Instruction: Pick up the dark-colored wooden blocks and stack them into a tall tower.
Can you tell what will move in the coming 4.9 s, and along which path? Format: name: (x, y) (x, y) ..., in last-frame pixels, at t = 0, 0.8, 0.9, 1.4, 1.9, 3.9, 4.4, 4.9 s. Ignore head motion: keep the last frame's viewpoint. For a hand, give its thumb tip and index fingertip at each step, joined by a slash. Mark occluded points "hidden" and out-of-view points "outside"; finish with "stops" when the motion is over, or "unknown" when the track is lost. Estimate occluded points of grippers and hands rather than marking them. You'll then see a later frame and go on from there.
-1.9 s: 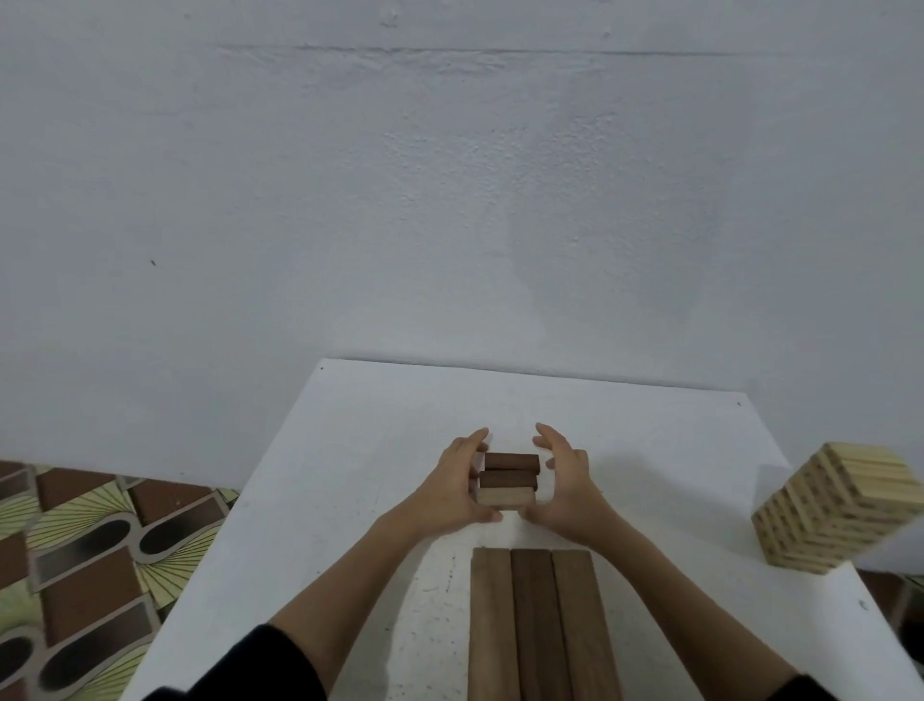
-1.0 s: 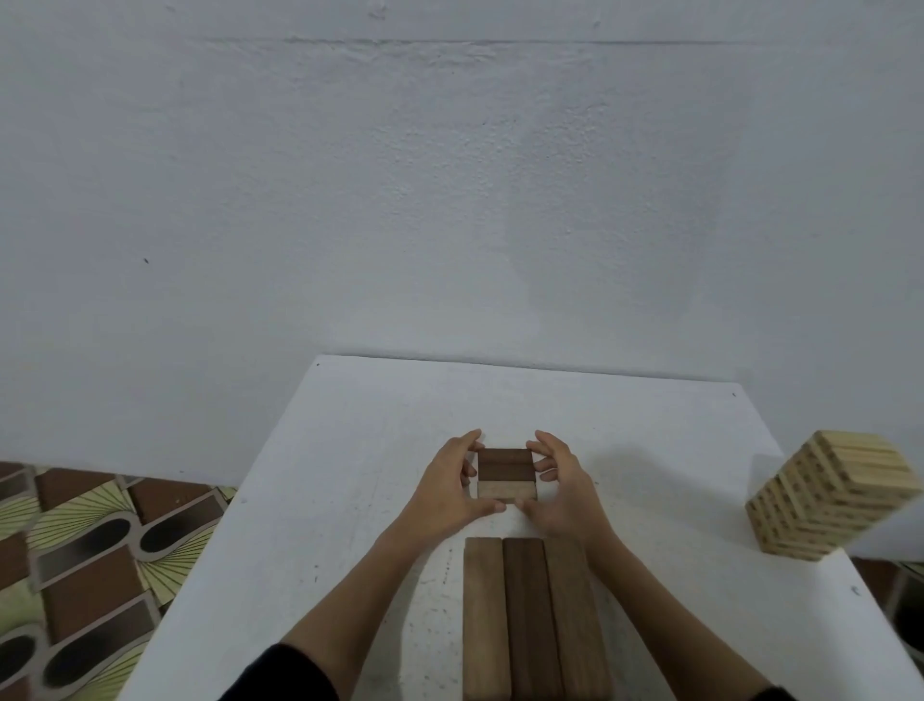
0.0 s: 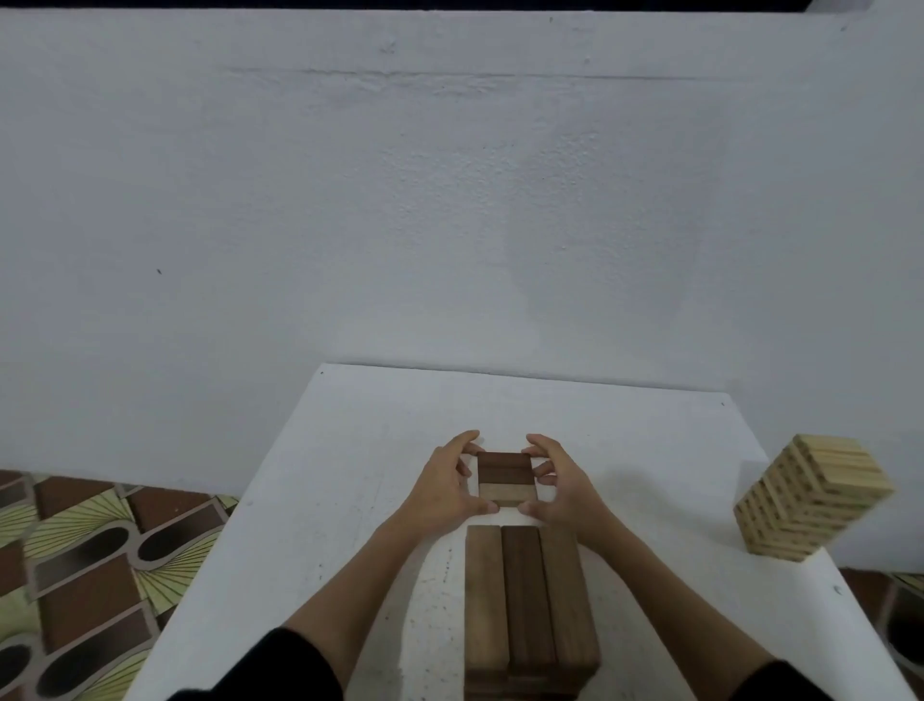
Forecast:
row of three dark wooden blocks: (507, 478) (535, 439) (536, 465) (535, 566) (532, 578) stops
left hand: (504, 506)/(479, 432) (519, 479)/(484, 338) (520, 507)/(484, 355) (517, 609)/(486, 437) (518, 630)/(491, 454) unknown
right hand: (513, 505)/(524, 438) (555, 483)/(573, 355) (556, 511)/(575, 373) (562, 641)/(557, 472) (560, 651)/(549, 483) (662, 604)/(568, 490) (642, 595)/(505, 535) (639, 614)/(519, 540)

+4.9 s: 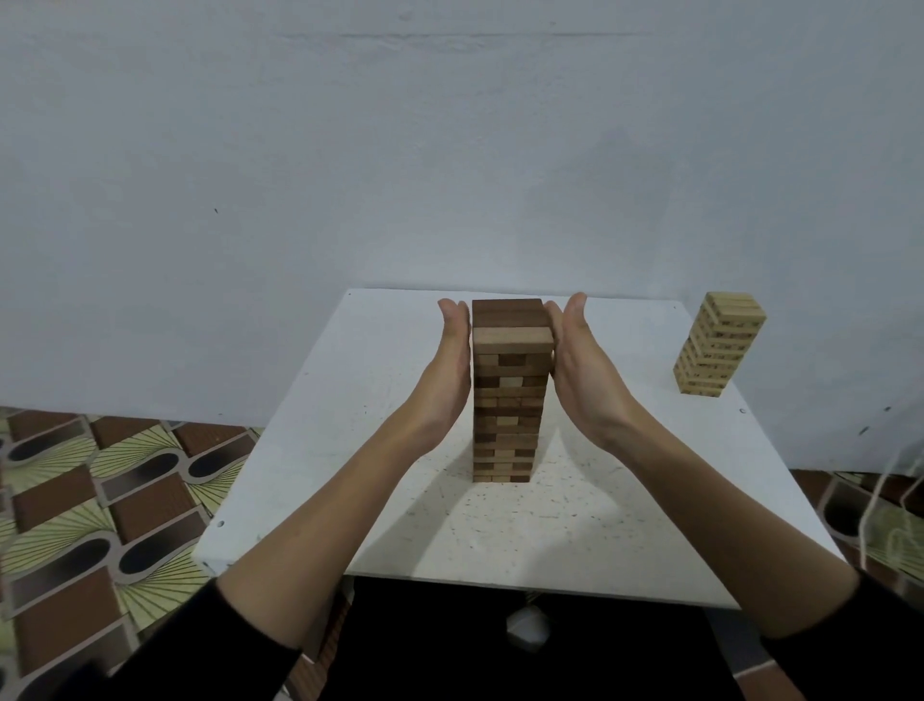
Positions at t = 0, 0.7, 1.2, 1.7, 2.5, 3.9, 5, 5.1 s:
left hand: (462, 297)/(505, 307) (507, 361)/(469, 263) (508, 359)/(467, 272) (460, 292)/(494, 299) (511, 376)/(462, 296) (503, 383)/(468, 298) (498, 395)/(466, 303) (502, 396)/(468, 302)
right hand: (564, 289)/(505, 295) (508, 365)/(520, 272) (510, 361)/(522, 276) (572, 284)/(496, 304) (524, 379)/(539, 293) (513, 383)/(529, 298) (511, 396)/(533, 304) (512, 393)/(531, 303)

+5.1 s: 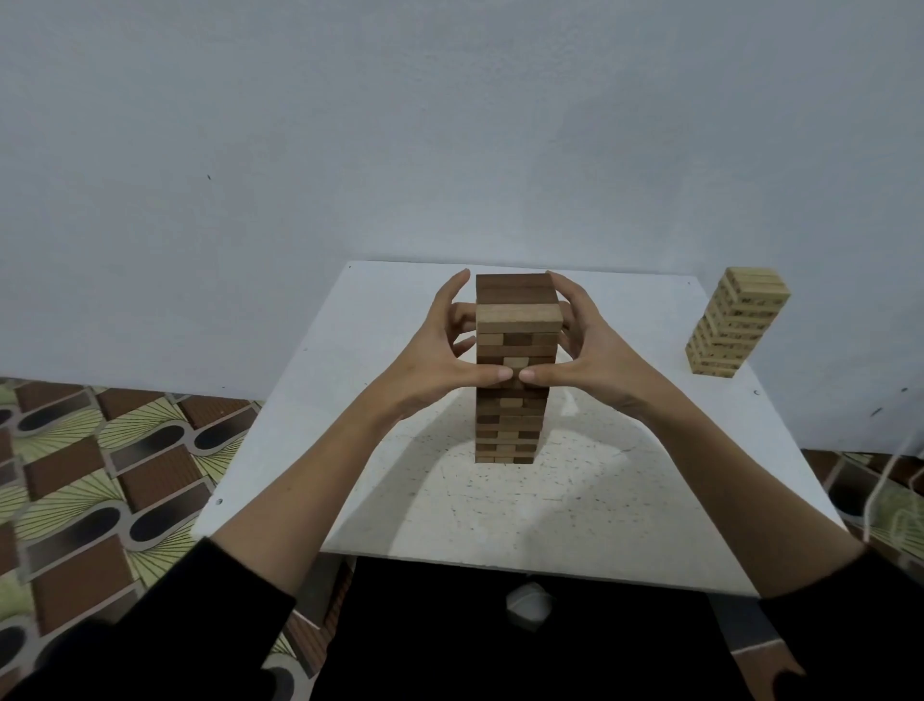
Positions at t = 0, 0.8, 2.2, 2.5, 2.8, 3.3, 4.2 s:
left hand: (506, 377)/(471, 277) (507, 389)/(472, 291) (509, 397)/(466, 301) (509, 396)/(465, 302) (507, 407)/(469, 308) (510, 400)/(471, 306) (460, 337)/(506, 333)
right hand: (516, 375)/(539, 278) (515, 384)/(538, 289) (515, 394)/(538, 305) (514, 394)/(537, 305) (515, 402)/(534, 314) (511, 398)/(530, 313) (582, 322)/(508, 318)

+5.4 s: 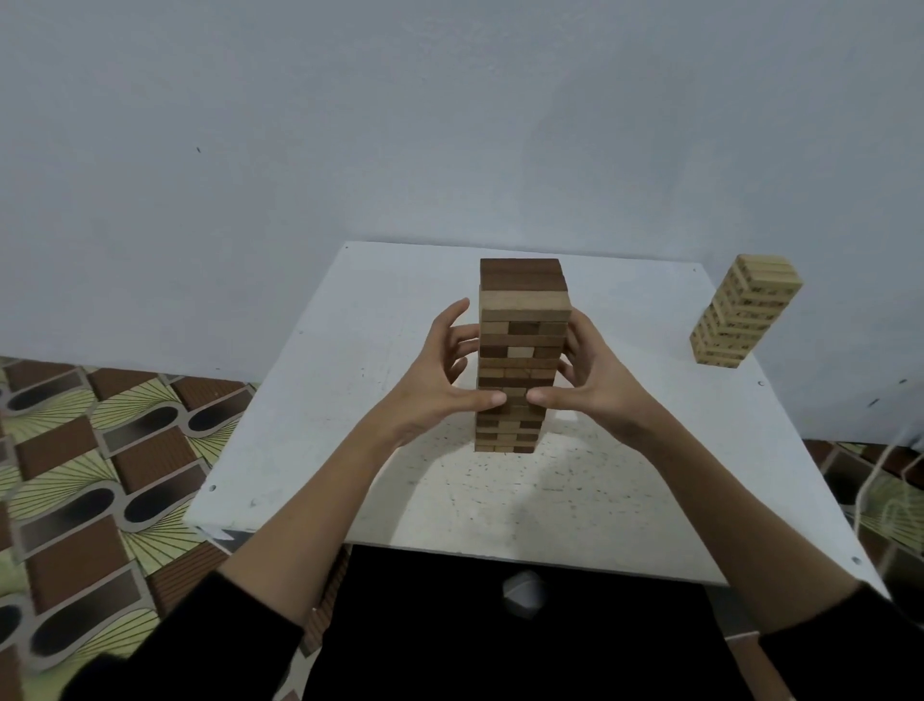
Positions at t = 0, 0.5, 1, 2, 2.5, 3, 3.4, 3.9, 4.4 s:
left hand: (509, 401)/(474, 308) (512, 396)/(482, 308) (516, 391)/(478, 306) (508, 412)/(472, 314) (511, 415)/(474, 321) (510, 420)/(474, 325) (507, 425)/(471, 330) (504, 426)/(471, 329) (504, 433)/(472, 334)
right hand: (518, 395)/(539, 308) (512, 392)/(532, 304) (512, 390)/(535, 306) (510, 407)/(532, 320) (508, 412)/(528, 325) (510, 418)/(528, 331) (508, 421)/(528, 335) (506, 421)/(530, 333) (505, 427)/(527, 340)

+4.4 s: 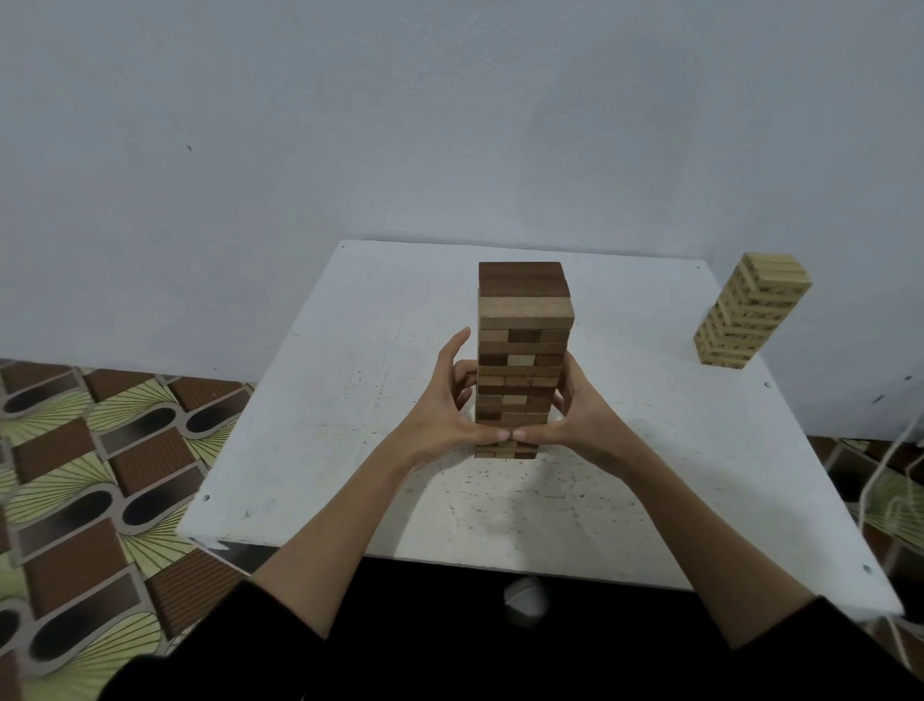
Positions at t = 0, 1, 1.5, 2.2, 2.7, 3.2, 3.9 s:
left hand: (505, 439)/(471, 337) (504, 441)/(471, 341) (505, 450)/(473, 346) (504, 442)/(473, 347) (508, 448)/(473, 348) (511, 455)/(479, 352) (502, 463)/(478, 362)
right hand: (505, 434)/(527, 343) (505, 436)/(528, 349) (507, 443)/(524, 354) (506, 439)/(525, 353) (507, 446)/(525, 354) (501, 445)/(526, 358) (506, 457)/(535, 365)

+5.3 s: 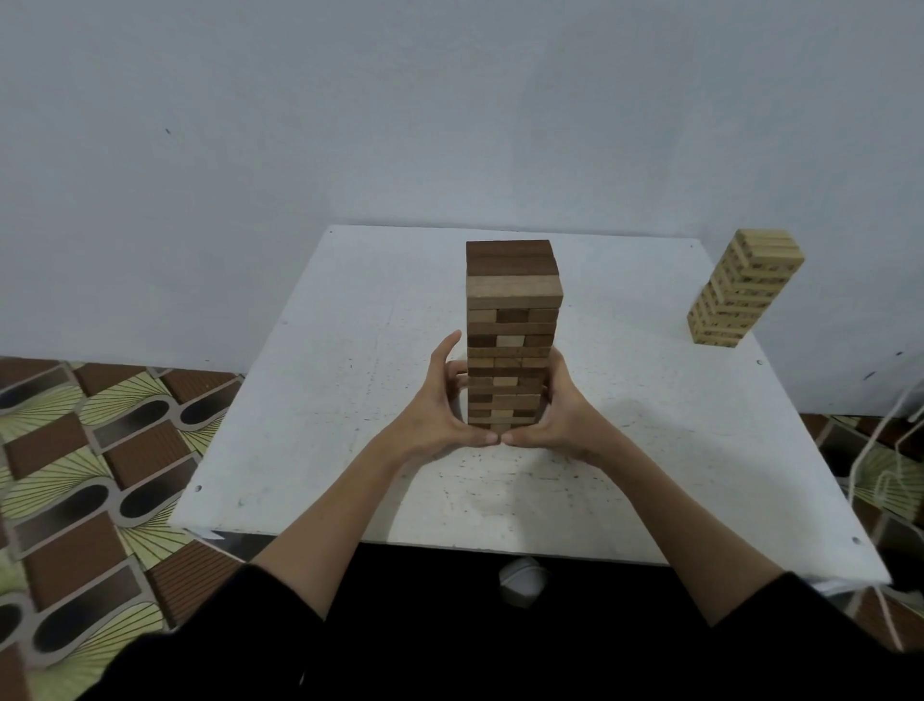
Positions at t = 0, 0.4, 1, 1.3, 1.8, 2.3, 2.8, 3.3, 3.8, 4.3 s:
row of three dark wooden blocks: (513, 273) (513, 273) (513, 274) (513, 275) (513, 275) (487, 248) (446, 195) (430, 177) stops
dark wooden block tower: (508, 347) (508, 347) (508, 348) (509, 347) (509, 348) (486, 320) (450, 263) (435, 243) stops
left hand: (498, 440)/(466, 344) (494, 439)/(465, 347) (489, 448)/(482, 348) (492, 447)/(486, 348) (494, 443)/(484, 344) (474, 417)/(466, 325) (446, 355)/(437, 275) (434, 334)/(428, 264) (429, 342)/(404, 269) (439, 388)/(429, 347)
right hand: (495, 438)/(526, 343) (497, 438)/(524, 345) (502, 445)/(518, 340) (503, 441)/(517, 337) (504, 441)/(519, 339) (485, 411)/(500, 319) (453, 352)/(469, 277) (444, 334)/(460, 258) (444, 343)/(471, 261) (514, 369)/(535, 307)

